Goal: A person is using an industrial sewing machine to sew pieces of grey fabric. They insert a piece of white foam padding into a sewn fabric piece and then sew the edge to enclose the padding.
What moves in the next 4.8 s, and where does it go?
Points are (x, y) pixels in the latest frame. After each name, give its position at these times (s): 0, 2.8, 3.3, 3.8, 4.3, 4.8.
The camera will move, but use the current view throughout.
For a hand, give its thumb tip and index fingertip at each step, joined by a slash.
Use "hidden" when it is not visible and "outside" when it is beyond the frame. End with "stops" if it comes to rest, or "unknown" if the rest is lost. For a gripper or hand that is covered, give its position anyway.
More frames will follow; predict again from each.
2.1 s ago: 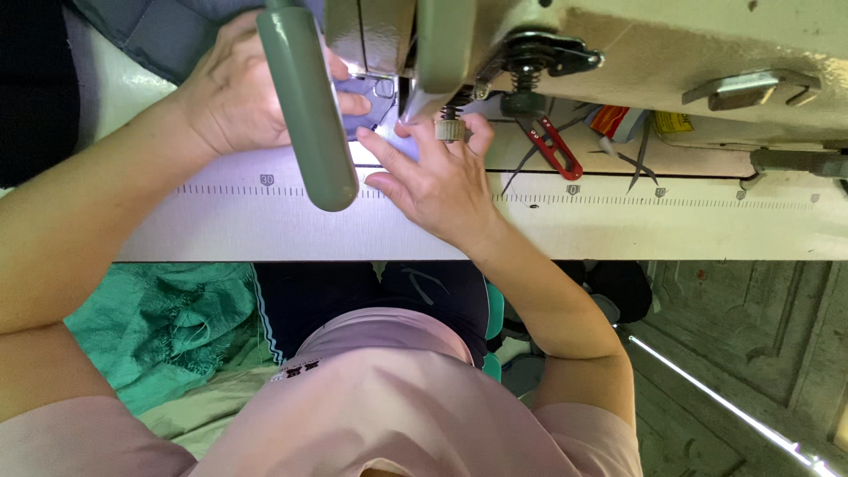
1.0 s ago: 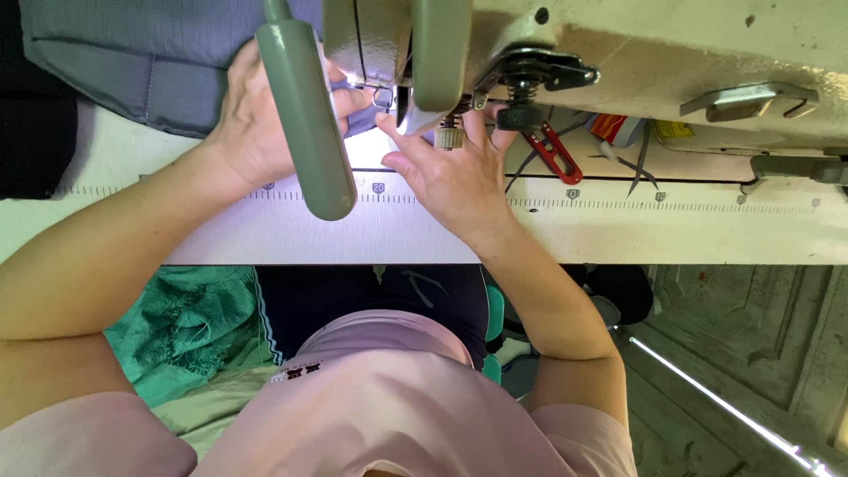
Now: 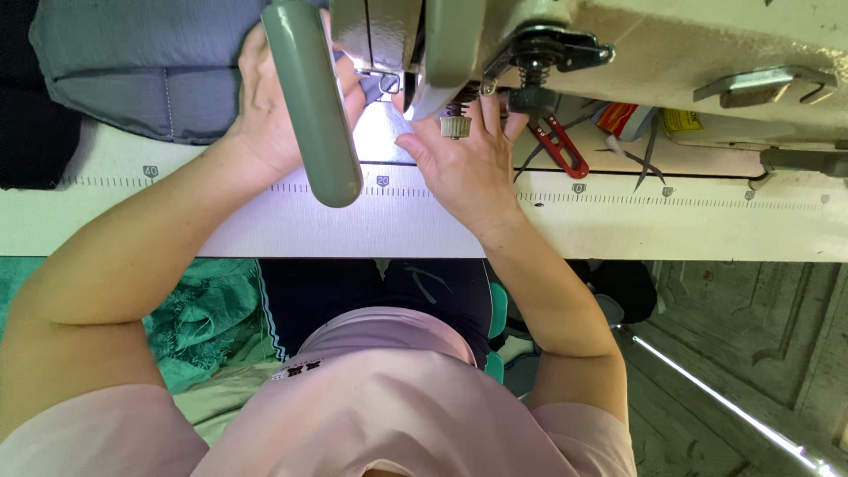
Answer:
grey quilted oval pad: (192, 64) (71, 292) (75, 264) (52, 276) (175, 332) (52, 303)
flat grey fabric panel: hidden hidden hidden outside (207, 145) (244, 238)
right hand: (403, 148)/(413, 129) (299, 249)/(288, 208) (300, 232)/(284, 198) (300, 231)/(286, 199) (326, 176)/(335, 122) (327, 265)/(325, 263)

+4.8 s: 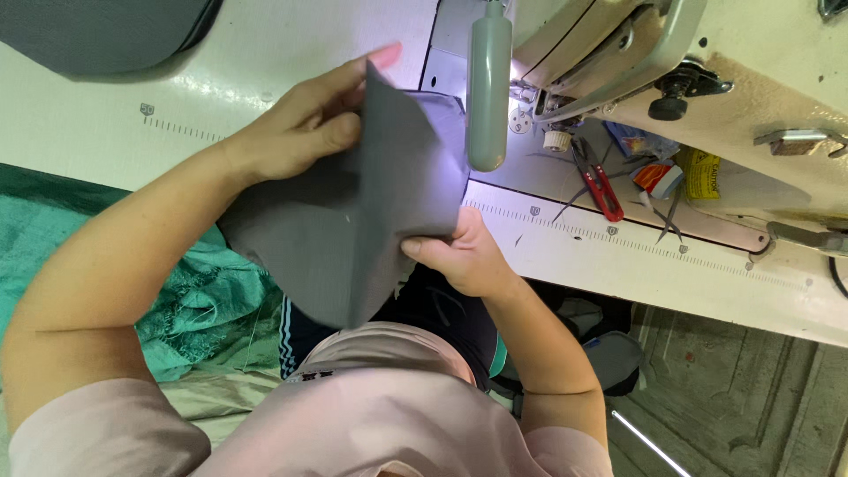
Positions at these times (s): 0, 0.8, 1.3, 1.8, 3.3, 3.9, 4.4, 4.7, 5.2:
grey quilted oval pad: (431, 119) (431, 119) (431, 119) (431, 119) (360, 128) (359, 249) (302, 110) (308, 116) (314, 112)
flat grey fabric panel: (358, 205) (377, 287) (460, 262) (458, 336) (336, 194) (347, 203) (308, 190) (311, 200) (315, 200)
left hand: (364, 130)/(398, 66) (429, 246)/(439, 250) (393, 248)/(414, 231) (421, 292)/(447, 266) (361, 235)/(365, 118) (428, 129)/(423, 127) (440, 174)/(441, 144) (437, 171)/(433, 164) (440, 171)/(452, 162)
right hand: (408, 249)/(406, 247) (444, 277)/(436, 266) (525, 243)/(530, 243) (598, 263)/(594, 262) (440, 165)/(447, 154) (459, 176)/(463, 168) (410, 238)/(427, 227) (437, 230)/(439, 217) (439, 219)/(453, 186)

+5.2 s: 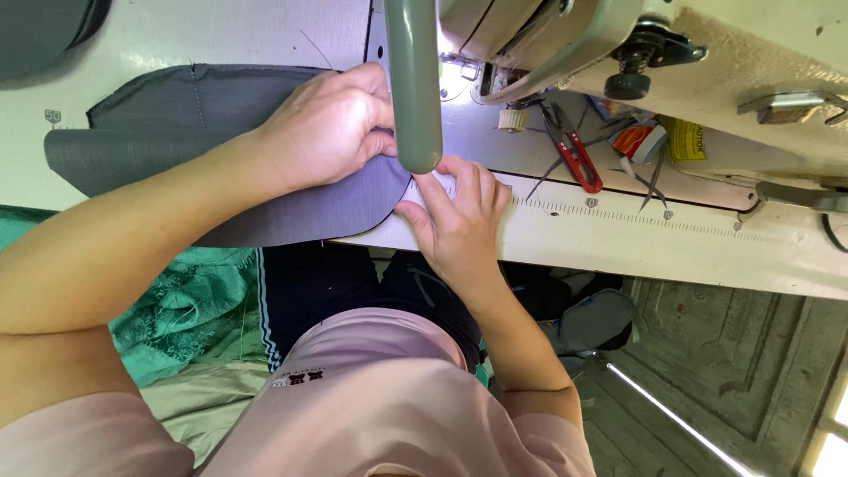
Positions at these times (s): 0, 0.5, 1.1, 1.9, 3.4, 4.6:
grey quilted oval pad: (232, 106) (232, 108) (245, 63) (245, 16) outside (212, 31)
flat grey fabric panel: (258, 201) (269, 196) (279, 153) (285, 119) (295, 110) (311, 126)
left hand: (399, 155)/(411, 142) (392, 147)/(398, 138) (411, 106)/(425, 106) (419, 85)/(423, 86) (380, 80)/(389, 60) (385, 83)/(417, 82)
right hand: (399, 211)/(413, 171) (397, 210)/(421, 178) (411, 196)/(435, 135) (420, 165)/(438, 107) (445, 141)/(445, 117) (425, 145)/(435, 101)

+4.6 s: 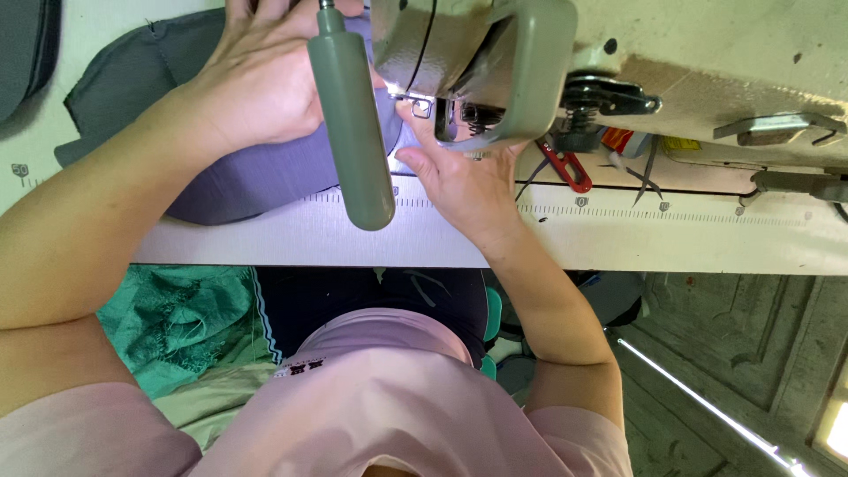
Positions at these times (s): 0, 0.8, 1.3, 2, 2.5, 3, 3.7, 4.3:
grey quilted oval pad: (159, 69) (177, 91) (152, 93) (157, 83) (205, 90) (229, 218) (249, 54) (261, 42)
flat grey fabric panel: (278, 152) (286, 166) (291, 150) (286, 156) (308, 166) (309, 173) (314, 133) (308, 127)
left hand: (350, 100)/(384, 94) (385, 105)/(363, 90) (327, 109)/(316, 56) (326, 117)/(351, 87) (329, 123)/(384, 112) (368, 137)/(395, 123) (312, 160)/(298, 50) (303, 166)/(300, 38)
right hand: (400, 158)/(405, 112) (406, 155)/(404, 118) (422, 143)/(417, 122) (398, 167)/(395, 131) (406, 161)/(404, 127) (413, 151)/(413, 121) (415, 170)/(408, 143) (389, 179)/(389, 140)

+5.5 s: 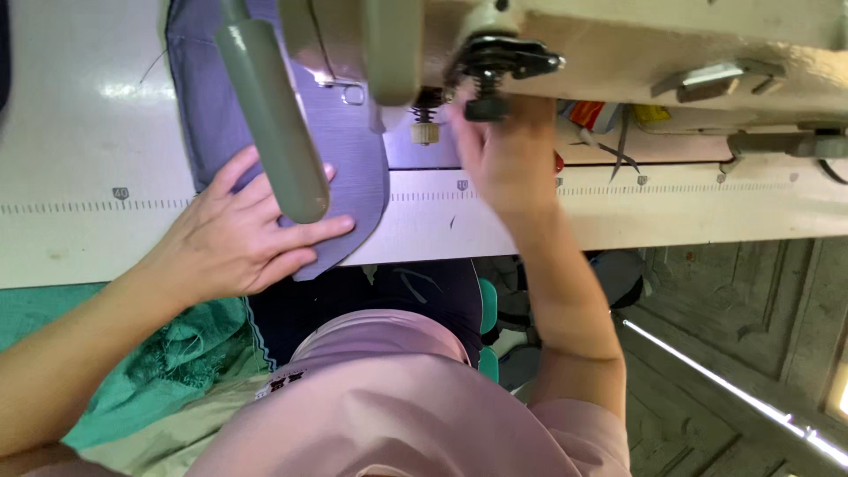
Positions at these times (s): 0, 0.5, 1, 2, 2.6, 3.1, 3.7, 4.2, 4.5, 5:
grey quilted oval pad: (212, 106) (208, 102) (206, 103) (202, 114) (202, 108) (199, 80) (205, 74) stops
flat grey fabric panel: (325, 133) (329, 127) (323, 118) (267, 92) (302, 197) (334, 151) (341, 162) stops
small blue label: hidden hidden hidden (361, 136) (361, 114) (350, 126) (357, 128) (358, 123) stops
left hand: (316, 258)/(350, 229) (369, 233)/(374, 207) (394, 216)/(402, 190) (364, 160)/(350, 154) (350, 125)/(348, 115) (344, 108)/(313, 105) (327, 120)/(296, 99) (333, 113)/(311, 87) (333, 103)/(311, 86) (325, 112)/(297, 105)
right hand: (452, 117)/(475, 93) (579, 40)/(595, 13) (563, 40)/(587, 4) (388, 186)/(392, 144) (375, 144)/(377, 128) (365, 158)/(368, 106) (370, 158)/(395, 146) (365, 149)/(390, 115) (368, 141)/(371, 104) (384, 174)/(384, 139)

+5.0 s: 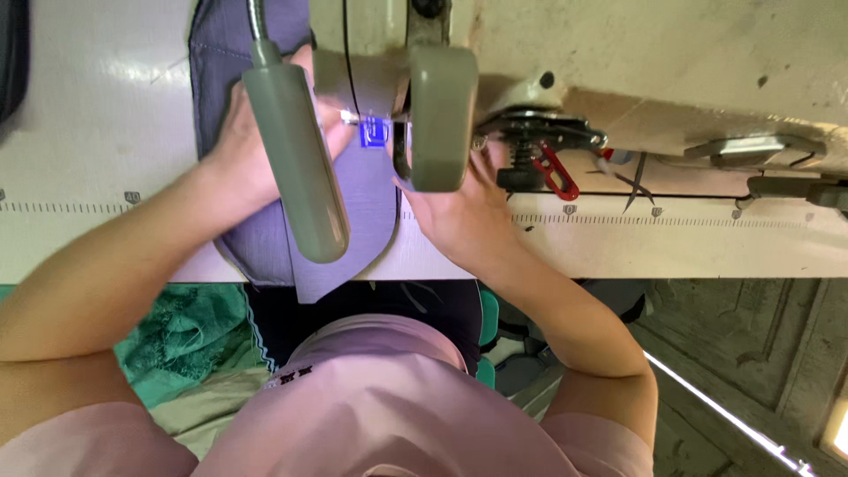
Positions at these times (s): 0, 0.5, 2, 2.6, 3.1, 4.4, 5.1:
grey quilted oval pad: (223, 80) (225, 73) (220, 75) (217, 76) (222, 66) (234, 184) (221, 37)
flat grey fabric panel: (355, 172) (357, 167) (349, 163) (351, 163) (356, 172) (346, 152) (343, 135)
left hand: (342, 124)/(314, 115) (319, 193)/(330, 186) (293, 177)/(289, 193) (281, 191)/(282, 196) (361, 152)/(364, 138) (331, 116)/(288, 91) (302, 163)/(349, 161)
right hand: (397, 190)/(399, 154) (409, 202)/(389, 183) (369, 245)/(384, 229) (371, 242)/(387, 229) (366, 246)/(392, 231) (366, 212)/(379, 165) (374, 199)/(394, 177)

